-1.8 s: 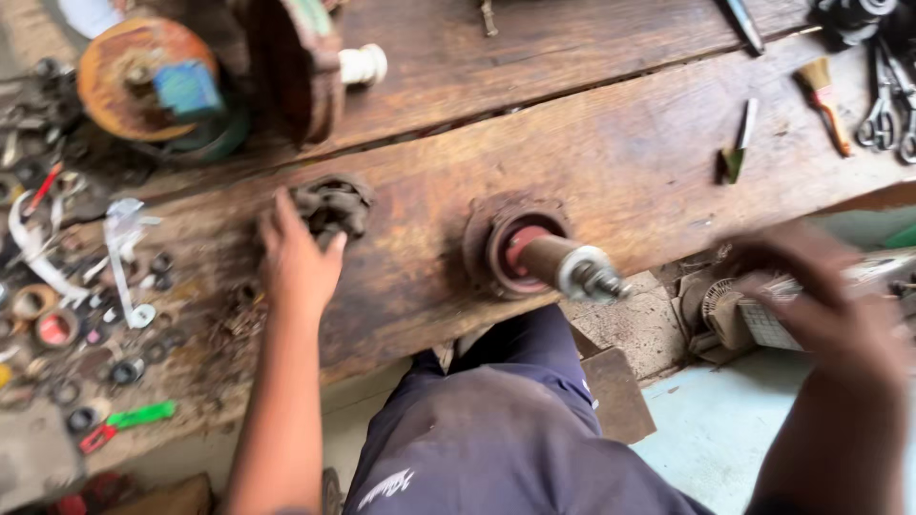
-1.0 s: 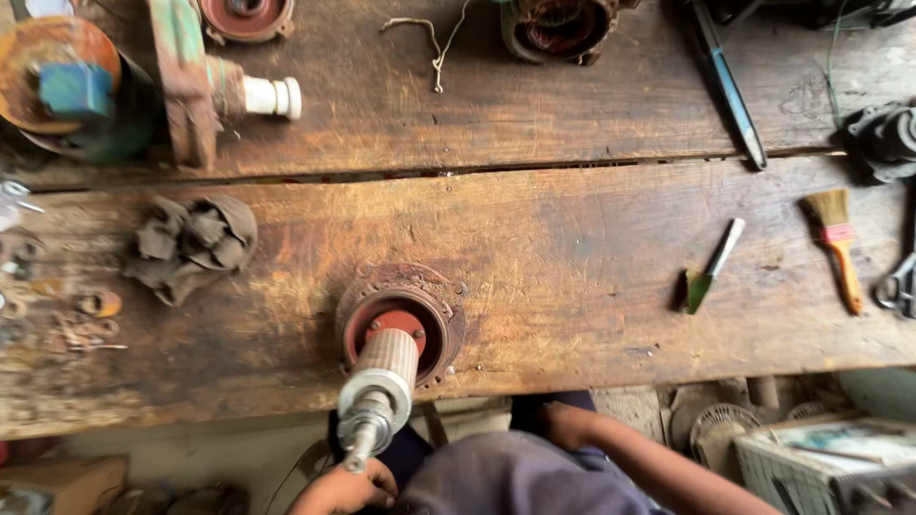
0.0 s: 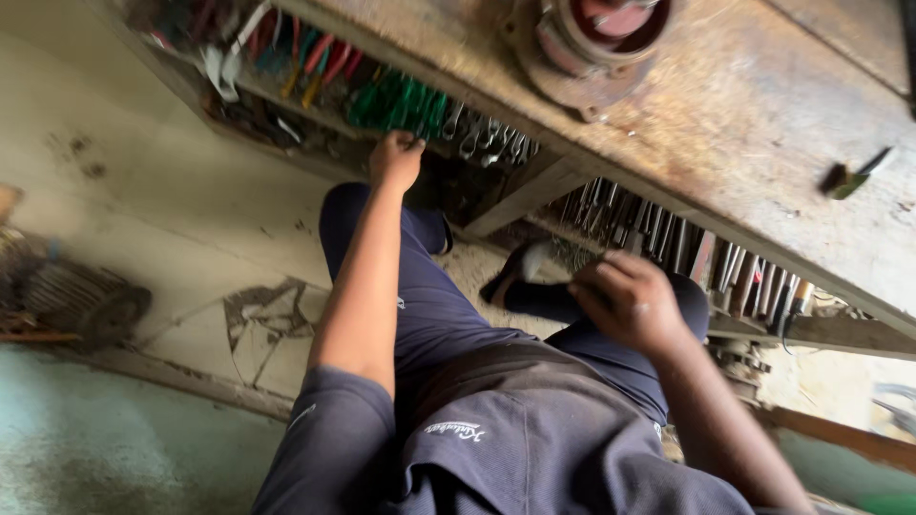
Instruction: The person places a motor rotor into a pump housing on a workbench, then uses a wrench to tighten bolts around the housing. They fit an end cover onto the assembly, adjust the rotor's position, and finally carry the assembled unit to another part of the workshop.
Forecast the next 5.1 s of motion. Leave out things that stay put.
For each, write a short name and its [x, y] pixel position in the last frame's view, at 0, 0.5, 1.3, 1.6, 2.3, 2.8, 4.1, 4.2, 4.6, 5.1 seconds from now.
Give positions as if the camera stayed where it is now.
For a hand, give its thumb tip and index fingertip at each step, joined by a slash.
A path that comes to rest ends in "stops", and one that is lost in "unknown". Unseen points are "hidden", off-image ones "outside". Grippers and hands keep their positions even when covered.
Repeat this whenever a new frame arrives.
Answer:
small open-ended steel wrench: hidden hidden hidden hidden hidden hidden hidden hidden [465, 214] [556, 239]
left hand: [433, 127]/[417, 122] [479, 162]/[472, 147] [503, 177]/[504, 171] [544, 120]/[537, 116] [544, 69]/[555, 55] [533, 67]/[542, 45] [519, 55]/[546, 41] [499, 59]/[529, 45] [445, 228]/[448, 229] [544, 268]/[553, 273]
right hand: [584, 289]/[589, 284] [720, 137]/[731, 131] [724, 151]/[734, 145] [701, 142]/[712, 148] [673, 143]/[684, 141] [679, 143]/[689, 148] [655, 143]/[671, 136] [655, 143]/[672, 136] [650, 155]/[664, 152] [572, 260]/[570, 259]

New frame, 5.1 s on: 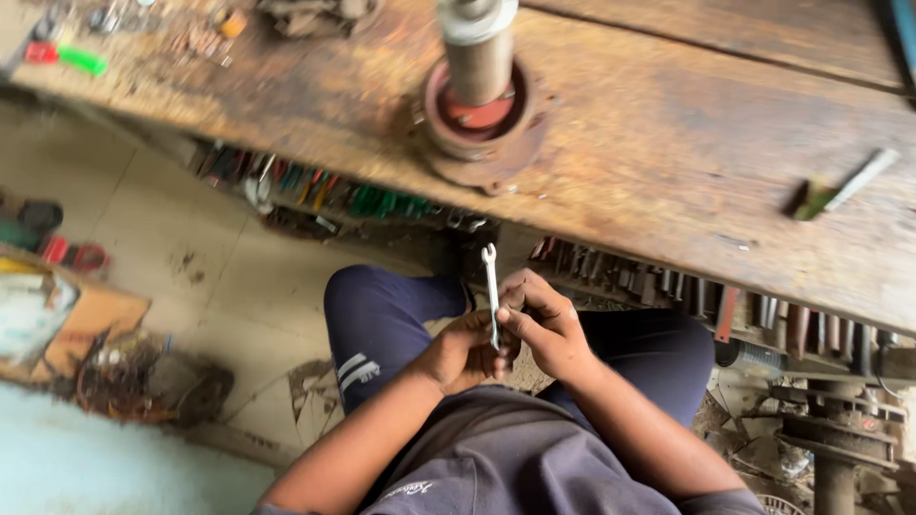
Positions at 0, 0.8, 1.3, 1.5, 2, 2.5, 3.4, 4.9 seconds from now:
motor rotor with round red-brown housing: [478, 89] [479, 80] [484, 81] [484, 79] [479, 89] [480, 113] stops
small open-ended steel wrench: [492, 296] [603, 217] [560, 141] [551, 137] [525, 131] [533, 120] [528, 115] [537, 130]
left hand: [489, 324]/[502, 327] [481, 132]/[470, 46] [499, 106]/[488, 78] [502, 109]/[486, 82] [439, 69]/[459, 46] [475, 73]/[474, 59] [478, 81]/[479, 62] [500, 72]/[494, 55]
right hand: [501, 315]/[502, 314] [609, 241]/[601, 215] [561, 152]/[562, 130] [551, 149]/[551, 126] [522, 140]/[527, 119] [525, 121]/[528, 112] [527, 127]/[534, 108] [550, 151]/[545, 87]

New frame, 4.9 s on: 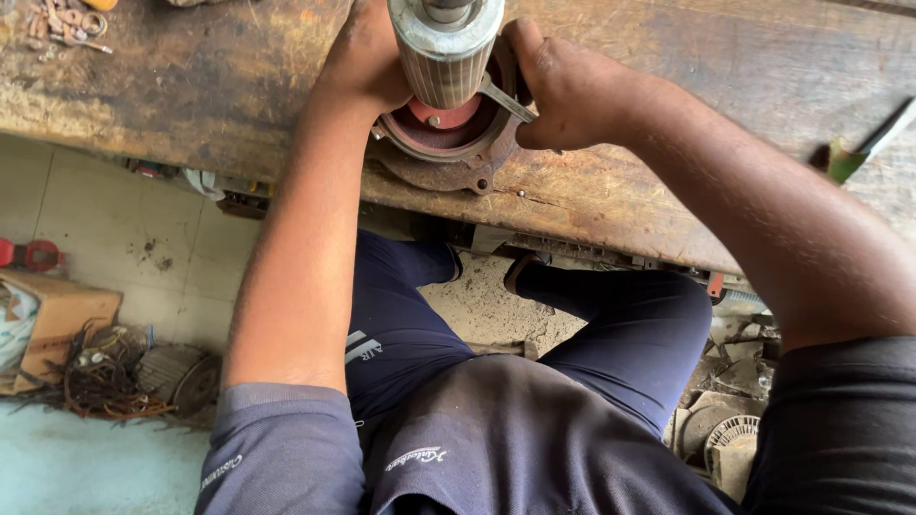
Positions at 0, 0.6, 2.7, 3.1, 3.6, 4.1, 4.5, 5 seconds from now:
small open-ended steel wrench: [510, 103] [528, 92] outside [504, 115] [475, 121] [497, 97] [514, 78] [509, 117]
left hand: [457, 35]/[447, 9] [475, 33]/[472, 0] [443, 34]/[444, 22] [429, 29]/[430, 14] [421, 31]/[424, 30] [434, 31]/[424, 7] [430, 35]/[426, 22] [429, 31]/[429, 18]
right hand: [526, 129]/[516, 46] [545, 121]/[536, 59] outside/[582, 10] [532, 136]/[536, 133] [485, 136]/[493, 124] unknown

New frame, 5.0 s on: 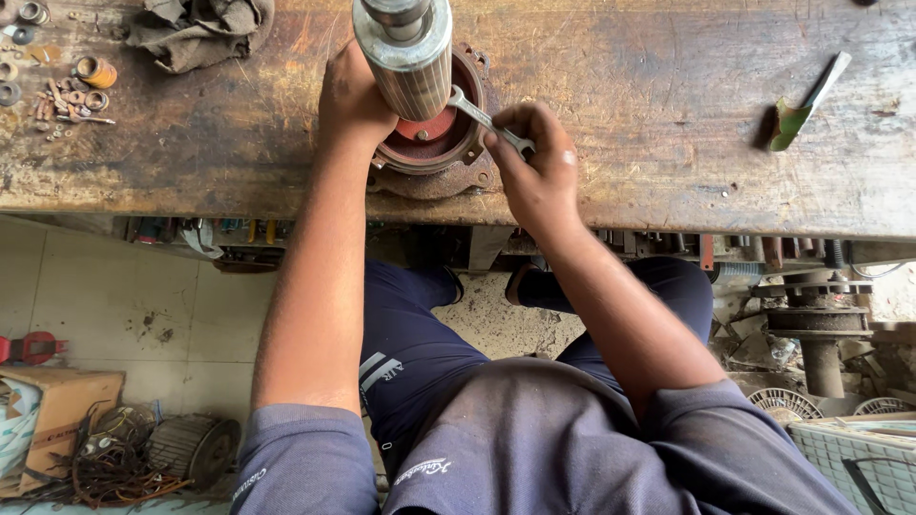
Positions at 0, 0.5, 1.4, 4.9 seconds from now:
small open-ended steel wrench: [490, 123] [480, 61] [485, 158] [502, 103]
left hand: [406, 60]/[403, 50] [406, 62]/[404, 55] [363, 55]/[378, 49] unknown
right hand: [493, 135]/[502, 125] [493, 43]/[500, 47] [517, 176]/[507, 161] [525, 98]/[532, 85]

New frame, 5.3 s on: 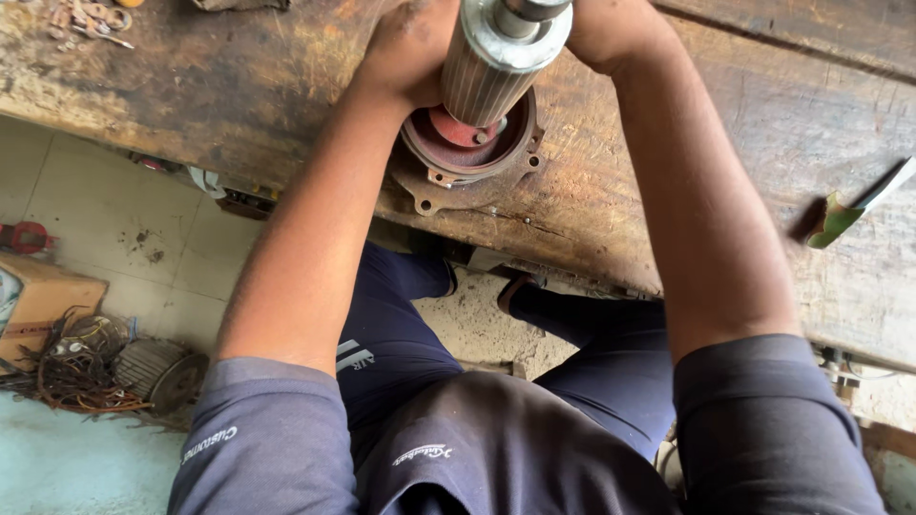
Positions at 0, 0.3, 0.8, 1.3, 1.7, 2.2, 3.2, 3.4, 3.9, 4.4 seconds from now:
motor rotor with round red-brown housing: [479, 100] [481, 93] [479, 88] [484, 88] [485, 92] [485, 82] [476, 84] [479, 82] [472, 88] [457, 93]
small open-ended steel wrench: [565, 115] [586, 103] [507, 162] [488, 159] [534, 145] [585, 81] [489, 157] [538, 130] [627, 122] [585, 126]
left hand: [493, 56]/[479, 6] [485, 39]/[474, 20] [452, 37]/[452, 16] [454, 22]/[449, 32] [454, 29]/[450, 34] [455, 35]/[456, 27] [460, 27]/[453, 24] [449, 19]/[453, 28] [442, 28]/[438, 9] [439, 54]/[448, 5]

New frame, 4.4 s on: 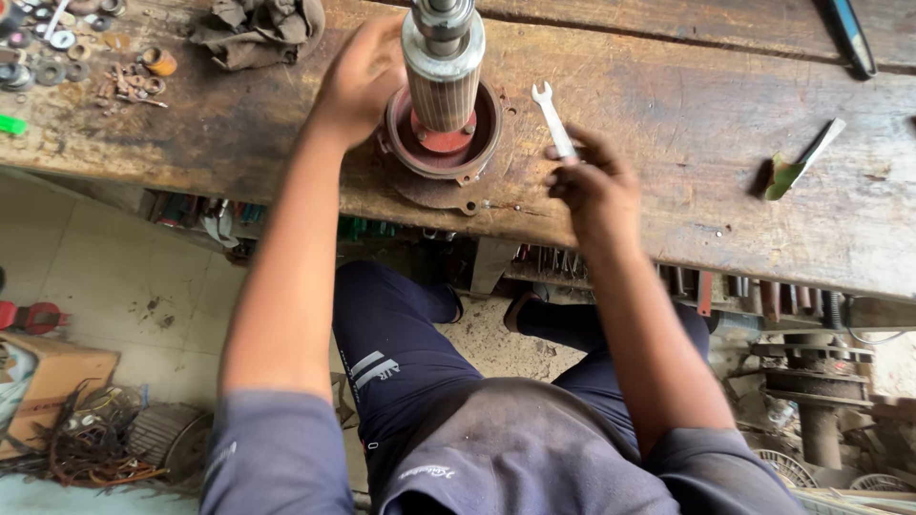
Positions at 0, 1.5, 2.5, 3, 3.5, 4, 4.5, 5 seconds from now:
motor rotor with round red-brown housing: [444, 109] [453, 99] [455, 119] [453, 131] [455, 132] [456, 135] [458, 132] [465, 131]
small open-ended steel wrench: [555, 124] [485, 159] [473, 156] [479, 170] [480, 166] [489, 165] [487, 172] [481, 177]
left hand: [426, 77]/[428, 40] [424, 80]/[433, 54] [425, 94]/[411, 64] [428, 100]/[425, 95] [429, 102]/[423, 100] [434, 100]/[430, 101] [444, 98]/[436, 100] [445, 96]/[440, 107]
right hand: [569, 164]/[565, 134] [505, 180]/[497, 165] [477, 168]/[485, 159] [484, 193]/[499, 159] [487, 205]/[503, 184] [511, 195]/[509, 183] [489, 201]/[495, 163] [476, 196]/[482, 167]

